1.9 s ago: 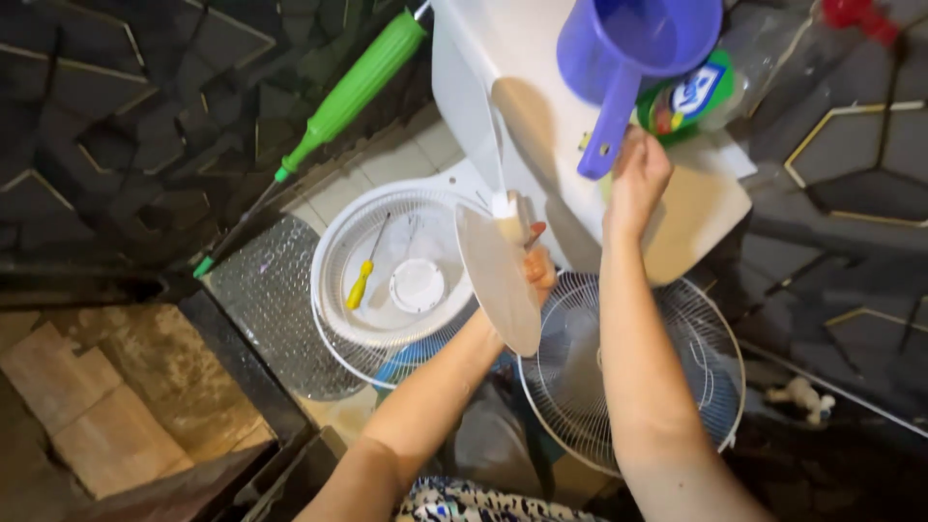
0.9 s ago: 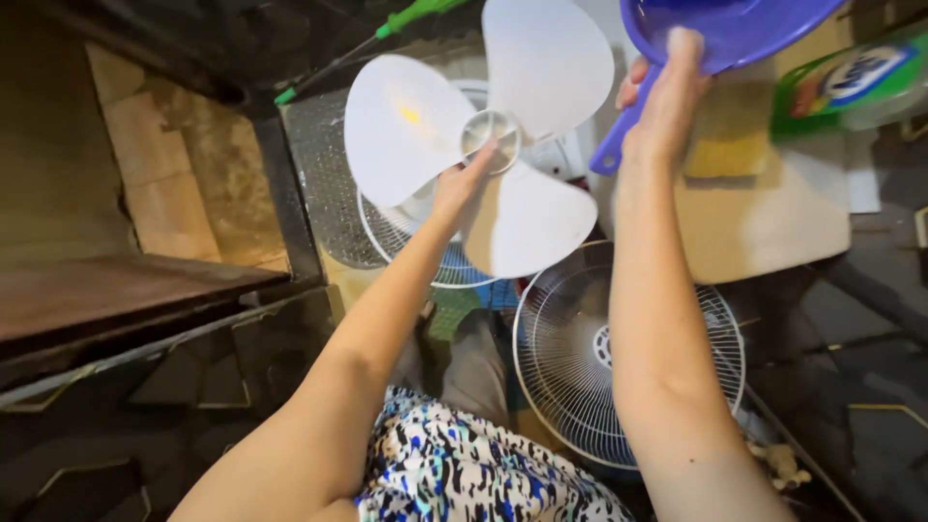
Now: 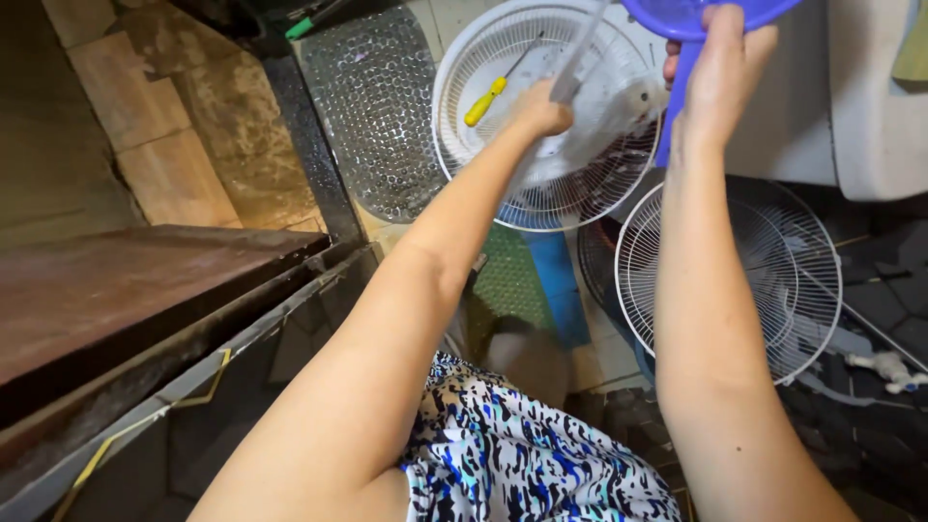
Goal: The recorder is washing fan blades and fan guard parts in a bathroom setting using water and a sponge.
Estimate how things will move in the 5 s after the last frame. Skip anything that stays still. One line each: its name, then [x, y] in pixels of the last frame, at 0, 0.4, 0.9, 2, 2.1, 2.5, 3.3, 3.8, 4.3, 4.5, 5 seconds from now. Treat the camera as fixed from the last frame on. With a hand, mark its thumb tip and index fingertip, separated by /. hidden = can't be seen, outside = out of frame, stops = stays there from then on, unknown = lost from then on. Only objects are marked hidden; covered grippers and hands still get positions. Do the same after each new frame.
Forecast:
white three-blade fan propeller: [568, 94] [582, 106] [566, 112] [538, 98] [549, 104] [571, 124] [569, 110] [567, 119] [574, 131] [567, 135] [554, 161]
purple plastic water dipper: [703, 15] [722, 44] [738, 62] [741, 133] [756, 132] [777, 78] [726, 45] [753, 72] [757, 93] [743, 84] [749, 134]
left hand: [567, 106]/[570, 86] [553, 135]/[564, 118] [573, 120]/[570, 117] [546, 95]/[556, 99] [552, 108]/[563, 111] [570, 139]/[571, 153] [538, 142]/[552, 97] [579, 118]/[593, 92] [588, 144]/[600, 121] [578, 146]/[596, 118] [561, 173]/[578, 138]
right hand: [720, 8]/[709, 23] [725, 61]/[720, 63] [723, 94]/[721, 98] [721, 193]/[773, 166] [724, 187]/[750, 166] [721, 91]/[718, 80] [709, 95]/[775, 41] [721, 159]/[816, 94] [708, 174]/[789, 121] [704, 177]/[783, 121] [700, 210]/[784, 179]

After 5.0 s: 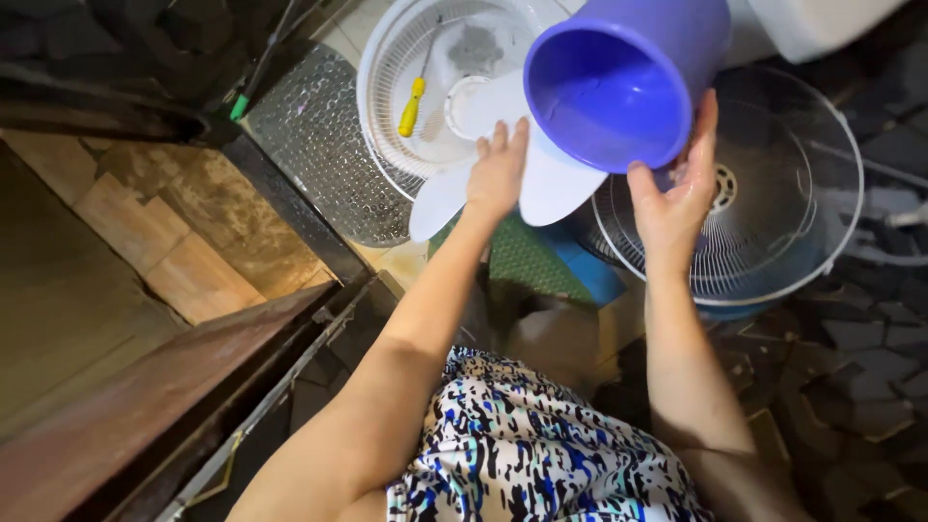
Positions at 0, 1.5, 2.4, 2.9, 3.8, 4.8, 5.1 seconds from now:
white three-blade fan propeller: [508, 152] [738, 320] [802, 305] [701, 221] [569, 128] [582, 132] [568, 138]
purple plastic water dipper: [624, 84] [787, 264] [860, 312] [921, 251] outside outside outside
left hand: [519, 160]/[522, 120] [722, 330]/[747, 290] [765, 328]/[807, 289] [699, 236]/[686, 244] [573, 123]/[577, 103] [599, 121]/[599, 99] [559, 98]/[562, 109]
right hand: [640, 159]/[712, 97] [741, 281]/[768, 268] [830, 354]/[844, 350] [859, 314]/[832, 328] [636, 36]/[622, 31] [634, 39]/[630, 40] [655, 37]/[645, 46]

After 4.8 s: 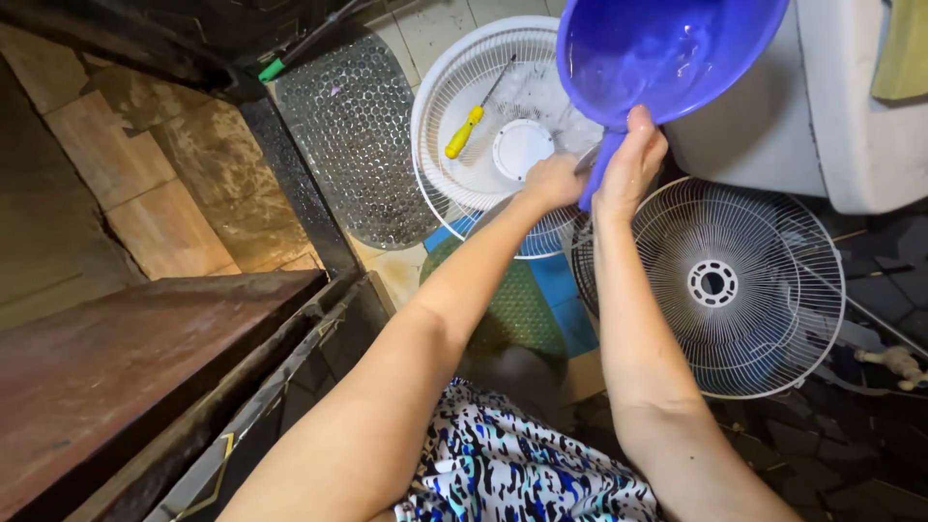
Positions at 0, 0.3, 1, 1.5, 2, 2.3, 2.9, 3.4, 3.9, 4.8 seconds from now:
white three-blade fan propeller: [568, 177] [553, 178] [524, 125] [500, 169] [474, 188] [489, 193] [490, 190] [488, 188] [524, 206] [497, 178]
purple plastic water dipper: [667, 49] [681, 56] [656, 89] [666, 111] [580, 178] [559, 193] [578, 191] [562, 174] [567, 103] [628, 45]
left hand: [588, 172]/[592, 151] [557, 137]/[555, 149] [532, 130]/[529, 120] [498, 201]/[504, 190] [459, 219]/[485, 204] [505, 218]/[507, 218] [495, 216]/[500, 202] [503, 186]/[500, 173] [518, 184]/[522, 182] [494, 175]/[491, 163]
right hand: [648, 110]/[640, 108] [665, 114]/[652, 118] [645, 163]/[637, 197] [653, 181]/[646, 212] [592, 236]/[593, 261] [577, 248]/[579, 247] [590, 246]/[594, 247] [576, 232]/[582, 235] [578, 169]/[590, 180] [622, 98]/[612, 93]

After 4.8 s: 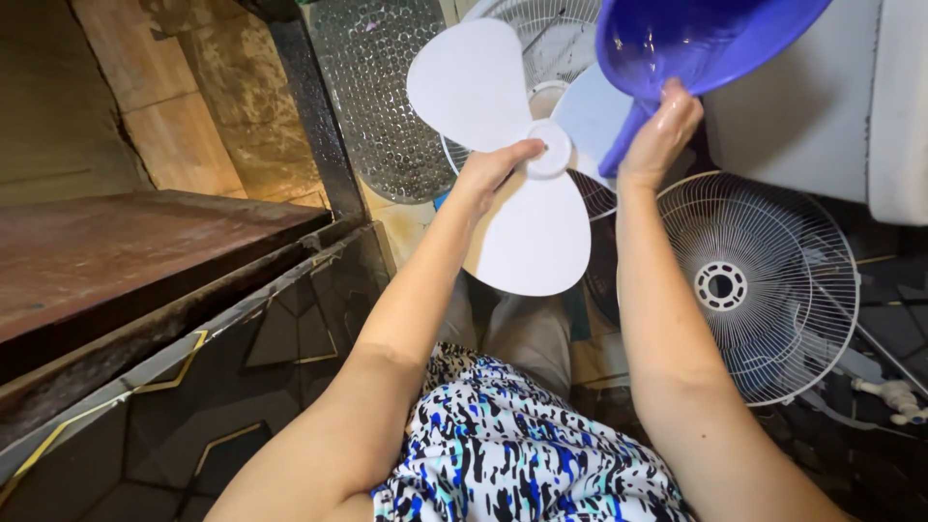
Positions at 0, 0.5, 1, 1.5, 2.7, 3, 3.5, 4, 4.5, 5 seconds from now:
white three-blade fan propeller: [541, 151] [545, 160] [526, 149] [543, 119] [587, 142] [583, 138] [558, 166] [542, 159] [550, 164] [555, 151]
purple plastic water dipper: [696, 35] [675, 17] outside [689, 57] [685, 99] [710, 97] [714, 83] [735, 60] [730, 66] [680, 140]
left hand: [540, 146]/[537, 135] [539, 154]/[537, 147] [521, 146]/[520, 142] [538, 137]/[545, 111] [601, 118]/[598, 102] [590, 100]/[607, 74] [547, 125]/[558, 107] [510, 122]/[520, 101] [522, 143]/[537, 118] [527, 228]/[568, 220]
right hand: [681, 87]/[668, 84] [665, 64]/[659, 55] [698, 63]/[687, 57] [681, 128]/[670, 146] [702, 144]/[702, 148] [719, 141]/[715, 153] [708, 111]/[699, 103] [724, 80]/[713, 67] [734, 82]/[723, 79] [683, 202]/[694, 200]

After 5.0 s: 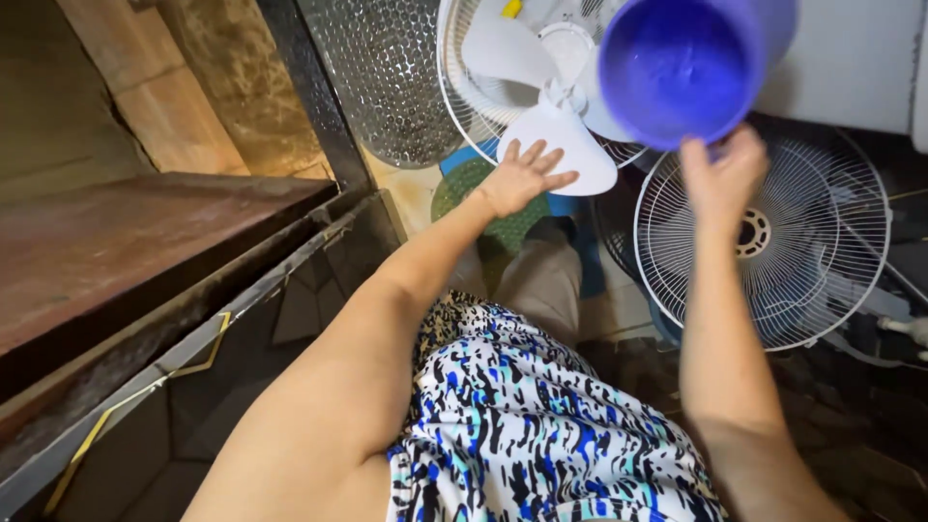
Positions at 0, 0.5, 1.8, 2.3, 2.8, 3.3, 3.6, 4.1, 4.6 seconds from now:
white three-blade fan propeller: [557, 99] [550, 107] [578, 95] [594, 81] [531, 58] [563, 37] [572, 63] [637, 145] [702, 279]
purple plastic water dipper: [689, 67] [662, 127] [752, 16] outside [726, 7] [652, 65] [634, 90] stops
left hand: [535, 183]/[576, 170] [534, 184]/[562, 152] [565, 73]/[567, 47] [577, 89]/[583, 60] [503, 78]/[502, 45] [484, 68]/[486, 45] [468, 70]/[471, 50] [493, 125]/[485, 103] [589, 231]/[583, 207]
right hand: [696, 133]/[707, 130] [672, 178]/[682, 184] [613, 21]/[618, 17] [659, 11]/[649, 9] [678, 71]/[659, 47] [600, 129]/[595, 126] [615, 127]/[612, 127] [662, 189]/[674, 189] [703, 330]/[717, 340]

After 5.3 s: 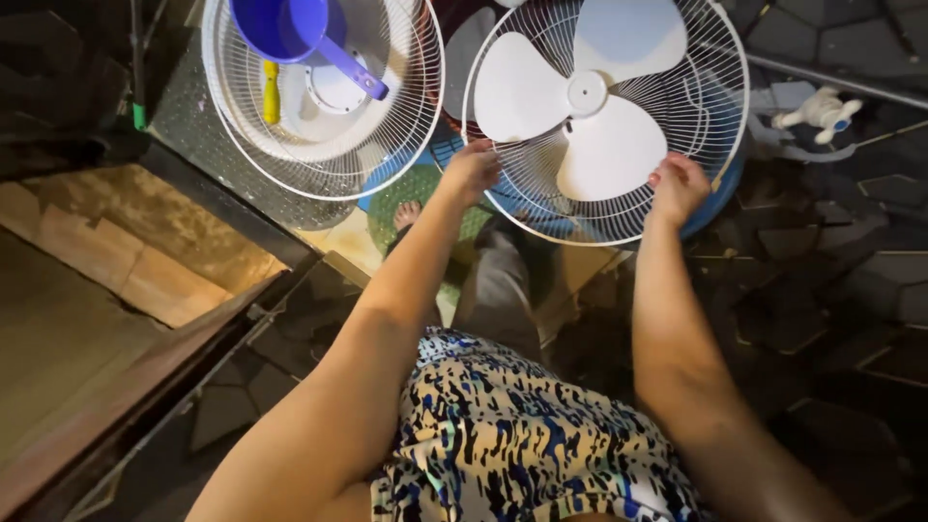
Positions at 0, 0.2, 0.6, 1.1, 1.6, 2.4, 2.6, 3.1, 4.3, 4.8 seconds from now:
purple plastic water dipper: [287, 20] [287, 20] [287, 20] [196, 26] outside hidden hidden hidden outside [171, 2]
yellow-handled screwdriver: [271, 81] [271, 81] [271, 81] [271, 81] [285, 100] outside outside outside hidden hidden
left hand: [497, 154]/[497, 145] [469, 160]/[466, 156] [402, 163]/[398, 147] [331, 156]/[304, 136] [359, 146]/[347, 146] outside outside outside [445, 51]/[441, 41] [419, 181]/[417, 144]
right hand: [662, 163]/[669, 155] [618, 165]/[621, 159] [478, 121]/[477, 112] [374, 116]/[375, 81] [418, 107]/[422, 63] outside outside outside [497, 125]/[494, 98] [444, 136]/[440, 128]

